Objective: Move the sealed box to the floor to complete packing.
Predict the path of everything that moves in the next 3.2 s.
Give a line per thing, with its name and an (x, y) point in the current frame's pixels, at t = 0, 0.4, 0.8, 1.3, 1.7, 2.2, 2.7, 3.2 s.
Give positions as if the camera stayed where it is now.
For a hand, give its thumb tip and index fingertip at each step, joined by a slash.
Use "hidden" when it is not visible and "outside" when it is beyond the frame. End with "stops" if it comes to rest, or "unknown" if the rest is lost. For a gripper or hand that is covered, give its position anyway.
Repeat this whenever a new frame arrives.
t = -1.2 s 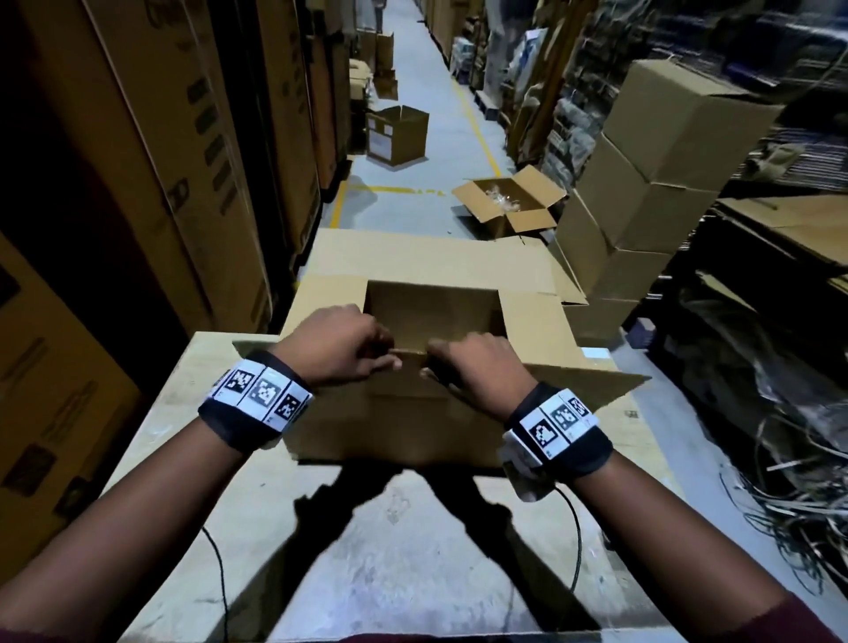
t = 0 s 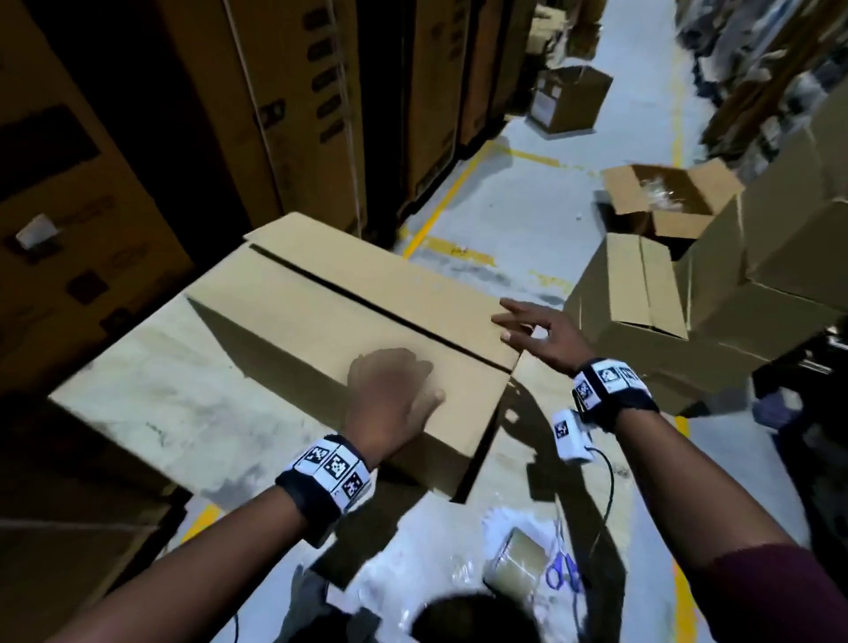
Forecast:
long brown cardboard box: (360, 338) (390, 334) (396, 326) (673, 305) outside (729, 242) (705, 231) (724, 226)
left hand: (442, 393)/(428, 369) (428, 450)/(427, 392) (379, 434)/(377, 391) (656, 376)/(688, 323) (842, 332)/outside (708, 263)/(726, 238) (668, 276)/(685, 257) (698, 274)/(696, 256)
right hand: (503, 340)/(494, 327) (485, 380)/(484, 349) (443, 431)/(454, 368) (719, 390)/(757, 326) outside (750, 284)/(758, 251) (715, 302)/(727, 264) (745, 293)/(757, 266)

